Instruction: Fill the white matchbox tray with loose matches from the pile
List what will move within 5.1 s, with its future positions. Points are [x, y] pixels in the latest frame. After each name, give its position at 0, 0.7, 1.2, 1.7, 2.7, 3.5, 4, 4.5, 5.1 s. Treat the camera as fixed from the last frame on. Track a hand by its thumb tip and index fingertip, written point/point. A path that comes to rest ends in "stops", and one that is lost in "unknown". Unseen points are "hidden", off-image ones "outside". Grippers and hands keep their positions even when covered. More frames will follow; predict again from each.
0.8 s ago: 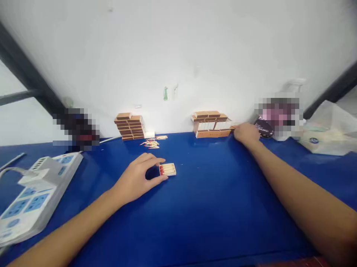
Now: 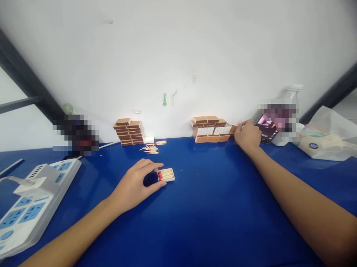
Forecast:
matchbox tray full of matches: [166, 176] [167, 177] [162, 165] [159, 163] [159, 162] hidden hidden hidden hidden
orange matchbox sleeve: [233, 130] [232, 129] [211, 121] [172, 155] [172, 157] [162, 184] [163, 169] [137, 124] [135, 120]
left hand: [164, 181]/[165, 165] [165, 182]/[166, 166] [161, 173]/[162, 158] [159, 170]/[159, 159] [158, 169]/[160, 157] [170, 199]/[170, 170] [163, 178]/[164, 162] [138, 130]/[137, 121] [134, 123]/[136, 119]
right hand: [241, 125]/[245, 124] [234, 128]/[241, 127] [218, 118]/[220, 119] [176, 151]/[176, 158] [174, 152]/[171, 158] [161, 172]/[160, 183] [167, 163]/[163, 164] [168, 167]/[168, 159] [167, 169]/[167, 164]

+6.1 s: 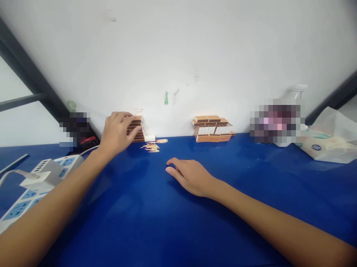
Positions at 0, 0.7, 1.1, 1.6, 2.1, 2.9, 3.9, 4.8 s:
white matchbox tray: [150, 138] [150, 138] [150, 138] [152, 162] [156, 166] [157, 167] [165, 172] [166, 174]
small bunch of red-tipped matches: [162, 141] [162, 141] [162, 141] [162, 141] [162, 141] [166, 147] [181, 163] [183, 164]
left hand: [140, 128]/[139, 121] [149, 164]/[142, 167] [145, 159]/[139, 161] [154, 167]/[152, 161] [156, 172]/[155, 165] [157, 173]/[155, 167] [164, 178]/[164, 170] [166, 183]/[164, 171]
right hand: [167, 168]/[167, 166] [158, 140]/[157, 141] [155, 138]/[156, 140] [160, 158]/[161, 159] [161, 143]/[163, 140] [166, 148]/[171, 147] [182, 167]/[187, 168] [189, 165]/[194, 167]

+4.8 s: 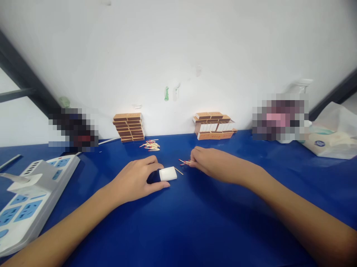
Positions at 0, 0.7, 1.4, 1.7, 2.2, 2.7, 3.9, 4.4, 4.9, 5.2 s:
white matchbox tray: [168, 174] [170, 177] [170, 177] [171, 176] [170, 179] [169, 181] [171, 182] [171, 180] [171, 178] [168, 175]
small bunch of red-tipped matches: [185, 162] [170, 177] [171, 179] [170, 178] [171, 181] [169, 185] [171, 183] [171, 183] [171, 181] [168, 178]
left hand: [168, 184]/[165, 171] [169, 185]/[166, 177] [168, 185]/[163, 176] [168, 185]/[165, 175] [170, 190]/[165, 180] [171, 194]/[163, 182] [167, 188]/[163, 182] [166, 187]/[163, 180] [165, 184]/[163, 177] [163, 181]/[160, 175]
right hand: [192, 164]/[196, 166] [177, 176]/[179, 177] [176, 175]/[178, 176] [177, 173]/[180, 176] [172, 182]/[171, 184] [170, 190]/[169, 192] [175, 184]/[173, 185] [180, 181]/[182, 183] [180, 167]/[183, 168] [184, 170]/[189, 167]

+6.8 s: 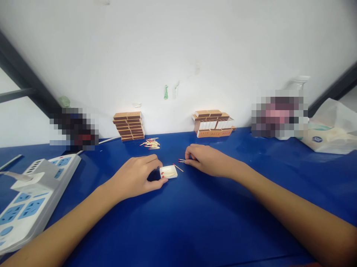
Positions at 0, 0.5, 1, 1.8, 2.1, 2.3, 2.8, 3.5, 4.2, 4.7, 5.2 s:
small bunch of red-tipped matches: hidden hidden hidden [153, 144] [151, 143] [152, 144] [170, 156] [173, 175] [174, 175] [172, 175] [171, 175]
single red-tipped match: [179, 168] [179, 168] [179, 168] [168, 170] hidden hidden hidden hidden hidden hidden hidden
right hand: [187, 161]/[189, 161] [177, 166]/[180, 169] [180, 163]/[183, 165] [169, 163]/[170, 164] [150, 145]/[154, 141] [151, 146]/[155, 143] [174, 156]/[179, 157] [182, 173]/[182, 168] [182, 167]/[185, 169] [176, 171]/[176, 170] [178, 176]/[178, 178]

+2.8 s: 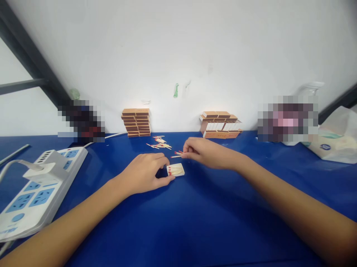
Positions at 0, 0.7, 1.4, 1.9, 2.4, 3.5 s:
small bunch of red-tipped matches: [179, 154] [182, 172] [182, 173] [182, 172] stops
right hand: [181, 154]/[186, 155] [189, 171]/[189, 166] [190, 165]/[193, 168] [185, 169]/[184, 168] [186, 174]/[186, 176] [187, 170]/[187, 173]

